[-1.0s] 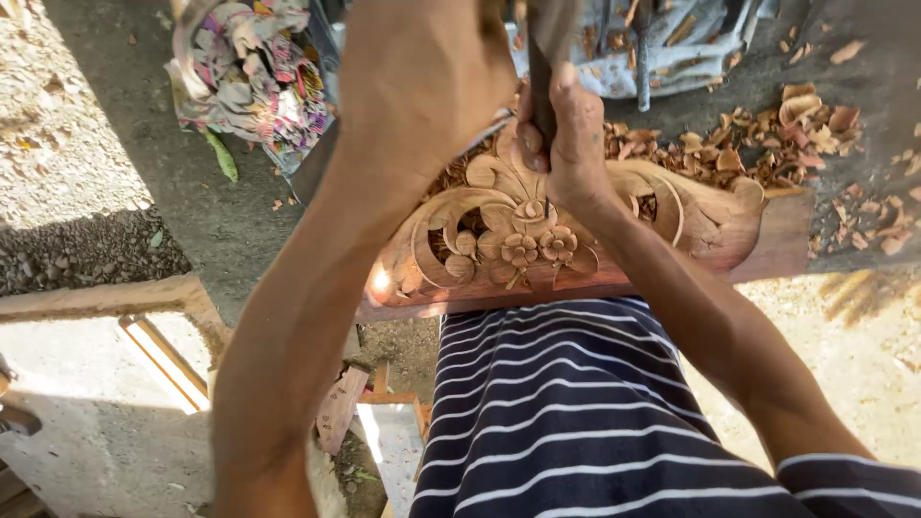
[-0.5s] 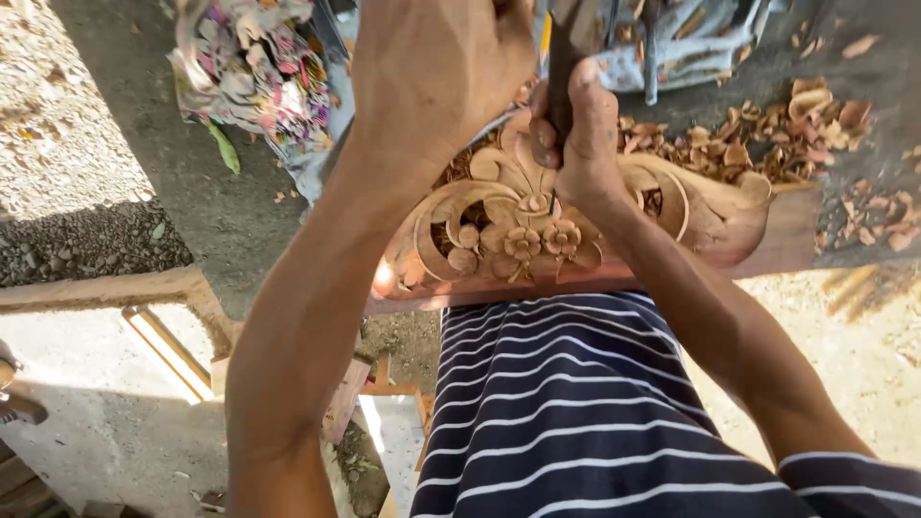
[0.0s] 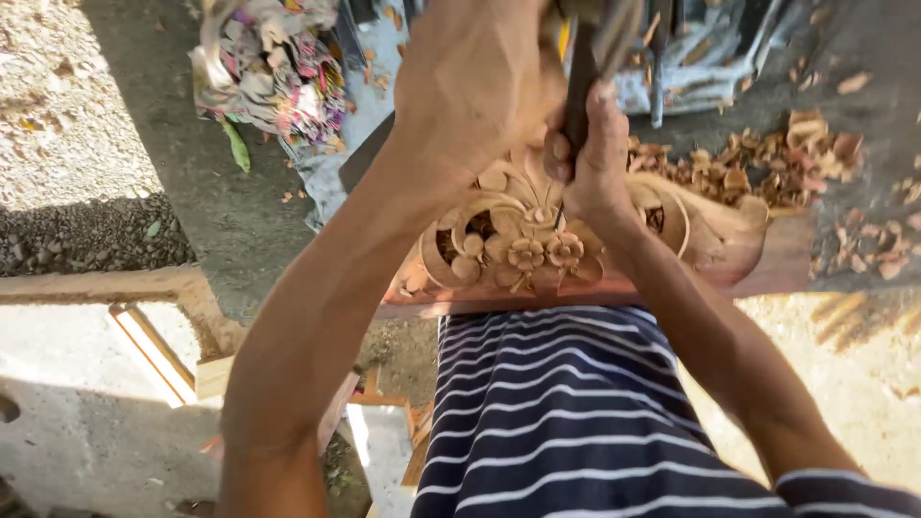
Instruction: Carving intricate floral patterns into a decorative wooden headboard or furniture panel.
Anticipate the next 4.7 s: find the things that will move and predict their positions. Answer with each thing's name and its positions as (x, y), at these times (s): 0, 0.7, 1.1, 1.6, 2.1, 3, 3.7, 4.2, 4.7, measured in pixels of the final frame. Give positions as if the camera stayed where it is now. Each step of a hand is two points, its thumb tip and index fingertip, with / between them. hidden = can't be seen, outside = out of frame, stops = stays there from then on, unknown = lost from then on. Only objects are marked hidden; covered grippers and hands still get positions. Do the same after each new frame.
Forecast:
black claw hammer: (597, 32) (597, 63) (503, 153) (384, 282) (386, 288) (362, 302) (375, 306) (397, 295) (381, 293)
dark-handled carving chisel: (576, 108) (589, 142) (762, 193) (522, 230) (661, 138) (635, 257) (660, 265) (659, 268) (649, 249)
left hand: (545, 57)/outside (584, 117)/outside (498, 201)/(493, 103) (396, 305)/(373, 266) (396, 303)/(372, 266) (374, 313)/(349, 279) (389, 318)/(363, 280) (407, 309)/(381, 283) (395, 306)/(371, 273)
right hand: (601, 91)/(564, 124) (602, 126)/(567, 106) (801, 209)/(700, 208) (523, 270)/(534, 224) (641, 171)/(673, 149) (600, 286)/(645, 264) (614, 300)/(659, 275) (622, 302)/(667, 285) (617, 277)/(665, 272)

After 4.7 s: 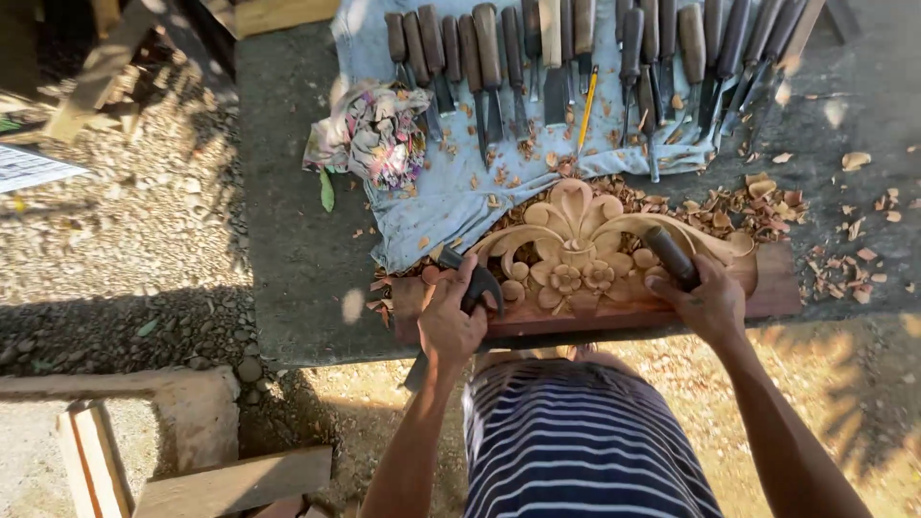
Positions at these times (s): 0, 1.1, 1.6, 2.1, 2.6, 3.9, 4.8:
black claw hammer: (475, 281) (486, 274) (462, 291) (432, 459) (483, 479) (507, 517) (532, 508)
dark-handled carving chisel: (672, 259) (565, 334) (539, 351) (560, 428) (570, 405) (552, 394) (529, 398)
left hand: (481, 301)/(473, 254) (491, 289)/(483, 246) (476, 315)/(454, 272) (474, 440)/(463, 444) (513, 446)/(503, 456) (533, 460)/(526, 472) (542, 474)/(537, 483)
right hand: (654, 283)/(689, 280) (560, 356)/(564, 321) (547, 377)/(546, 351) (586, 443)/(568, 408) (590, 418)/(576, 378) (570, 403)/(565, 377) (541, 408)/(544, 378)

